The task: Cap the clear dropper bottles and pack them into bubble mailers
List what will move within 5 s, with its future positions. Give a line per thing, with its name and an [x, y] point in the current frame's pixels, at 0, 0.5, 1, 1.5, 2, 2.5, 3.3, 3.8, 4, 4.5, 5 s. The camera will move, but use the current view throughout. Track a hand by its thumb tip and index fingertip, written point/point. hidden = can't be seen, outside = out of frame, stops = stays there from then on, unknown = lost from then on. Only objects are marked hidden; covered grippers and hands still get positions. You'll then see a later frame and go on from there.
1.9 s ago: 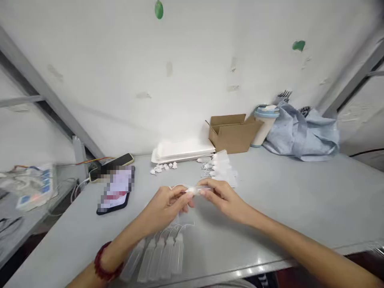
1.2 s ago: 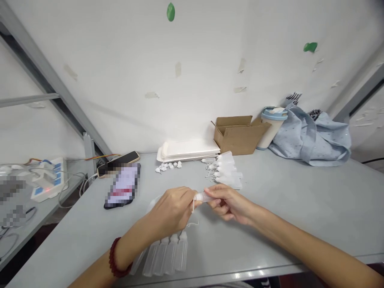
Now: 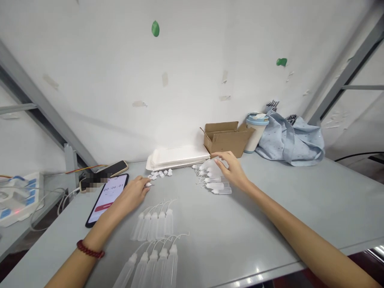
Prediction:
clear dropper bottle: [172, 268] [172, 268] [170, 265] [189, 245] [205, 209] [197, 210] [195, 204] [196, 202] [196, 203] [196, 203] [196, 207]
white needle-tip cap: [148, 184] [159, 190] [169, 194] [175, 199] [177, 202] [182, 200] [184, 201] [183, 200] [184, 202] [186, 205] [187, 208]
left hand: [148, 184]/[152, 182] [161, 190]/[158, 193] [175, 196]/[169, 198] [180, 202]/[175, 201] [181, 203]/[178, 205] [184, 203]/[184, 203] [185, 199]/[184, 205] [187, 204]/[188, 207] [189, 201]/[185, 213] [188, 205]/[188, 219] [189, 211]/[176, 228]
right hand: [216, 159]/[211, 157] [185, 278]/[168, 277] [178, 284]/[172, 277] [182, 263]/[191, 262] [205, 214]/[199, 209] [196, 209]/[195, 207] [197, 193]/[195, 200] [196, 191]/[197, 200] [192, 208]/[193, 201] [191, 206]/[192, 206] [191, 206]/[192, 212]

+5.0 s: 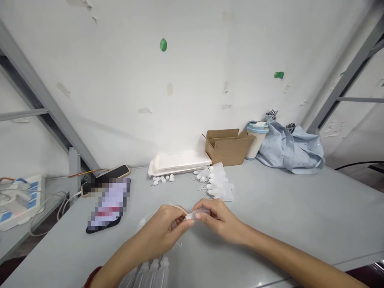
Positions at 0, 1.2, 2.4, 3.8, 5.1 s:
clear dropper bottle: [198, 214] [223, 168] hidden hidden hidden
clear dropper bottle: [170, 231] [170, 231] [178, 222] [193, 205] [188, 204]
white needle-tip cap: hidden [158, 187] [169, 194] [183, 203] [176, 203]
left hand: [192, 219]/[179, 237] [157, 189]/[162, 183] [172, 197]/[169, 192] [184, 199]/[187, 204] [183, 201]/[184, 207]
right hand: [194, 214]/[195, 220] [226, 163]/[220, 161] [181, 233]/[177, 234] [201, 204]/[205, 207] unknown

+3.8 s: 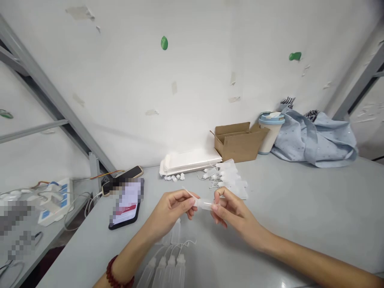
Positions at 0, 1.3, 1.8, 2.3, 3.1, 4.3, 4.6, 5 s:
clear dropper bottle: [205, 204] [202, 202] [209, 203] [213, 207] [212, 215] [216, 214] [210, 215] [212, 209]
white needle-tip cap: [195, 202] [188, 202] [193, 203] [196, 207] [200, 212] [209, 214] [205, 216] [206, 210]
left hand: [196, 199]/[200, 203] [195, 201]/[197, 206] [197, 204]/[200, 208] [201, 209]/[204, 211] [207, 216]/[202, 211] [204, 217]/[208, 221] [206, 217]/[202, 234] [202, 215]/[203, 216]

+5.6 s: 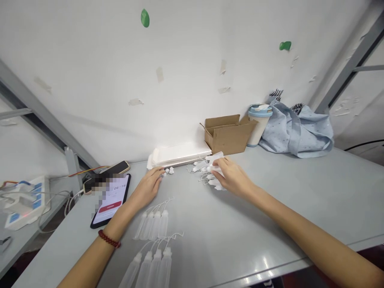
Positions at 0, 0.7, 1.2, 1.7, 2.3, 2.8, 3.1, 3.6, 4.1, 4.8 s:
clear dropper bottle: [164, 269] [164, 269] [164, 269] [180, 257] [192, 210] [195, 209] [195, 202] [195, 198] [193, 203] [194, 202]
white needle-tip cap: hidden [158, 177] [158, 178] [159, 181] [171, 182] [183, 199] [182, 196] [182, 193] [182, 198] [184, 199]
left hand: [162, 177]/[167, 173] [162, 180]/[166, 175] [159, 180]/[162, 175] [160, 182]/[163, 180] [171, 183]/[172, 179] [184, 199]/[186, 193] [183, 196]/[184, 193] [183, 193]/[182, 193] [185, 196]/[185, 204] [186, 198]/[187, 204]
right hand: [213, 170]/[213, 169] [203, 192]/[202, 192] outside/[164, 284] outside/[183, 276] [196, 221]/[190, 223] [199, 219]/[195, 219] [196, 208]/[196, 209] [195, 201]/[200, 203] [199, 206]/[199, 208] [196, 198]/[201, 198]

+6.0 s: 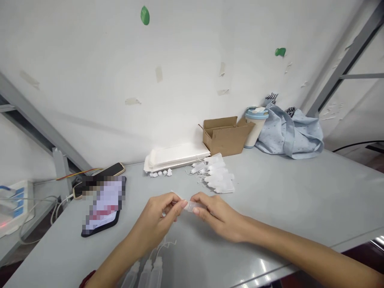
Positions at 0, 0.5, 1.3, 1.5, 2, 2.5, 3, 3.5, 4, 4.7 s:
clear dropper bottle: [194, 206] [194, 209] [192, 204] [197, 206] [200, 210] [200, 210] [215, 165] [215, 168] [216, 173] hidden
white needle-tip cap: [185, 205] [185, 207] [181, 207] [185, 207] [193, 209] [191, 210] hidden hidden hidden hidden
left hand: [185, 201]/[180, 218] [190, 208]/[189, 213] [189, 208]/[184, 213] [190, 208]/[186, 210] [190, 214]/[195, 213] [193, 212]/[187, 224] [154, 178]/[162, 174] [156, 176]/[162, 172] [158, 179]/[163, 175] [159, 183]/[163, 182]
right hand: [192, 209]/[190, 209] [194, 204]/[197, 217] unknown

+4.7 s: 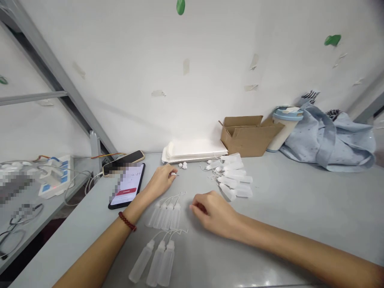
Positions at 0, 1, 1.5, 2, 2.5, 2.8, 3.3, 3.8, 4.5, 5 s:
clear dropper bottle: [175, 217] [211, 190] [209, 196] [213, 191] [212, 196] [210, 194] [206, 192] [207, 193] [208, 198] [210, 197]
white needle-tip cap: [174, 174] [192, 179] [199, 183] [201, 187] [199, 192] [199, 192] [199, 190] [200, 191] [199, 195] [202, 196]
left hand: [175, 175]/[178, 175] [194, 177]/[194, 176] [201, 184]/[202, 182] [202, 188]/[203, 187] [203, 192]/[203, 202] [201, 195]/[205, 195] [202, 192]/[201, 198] [203, 191]/[202, 203] [203, 197]/[201, 211] [202, 198]/[202, 207]
right hand: [195, 207]/[197, 218] [211, 190]/[215, 194] [212, 196]/[208, 203] [210, 187]/[207, 200] [211, 189]/[210, 204] [212, 187]/[209, 204] [209, 185]/[217, 200] [209, 186]/[223, 200] [209, 186]/[223, 202] [209, 185]/[217, 204]

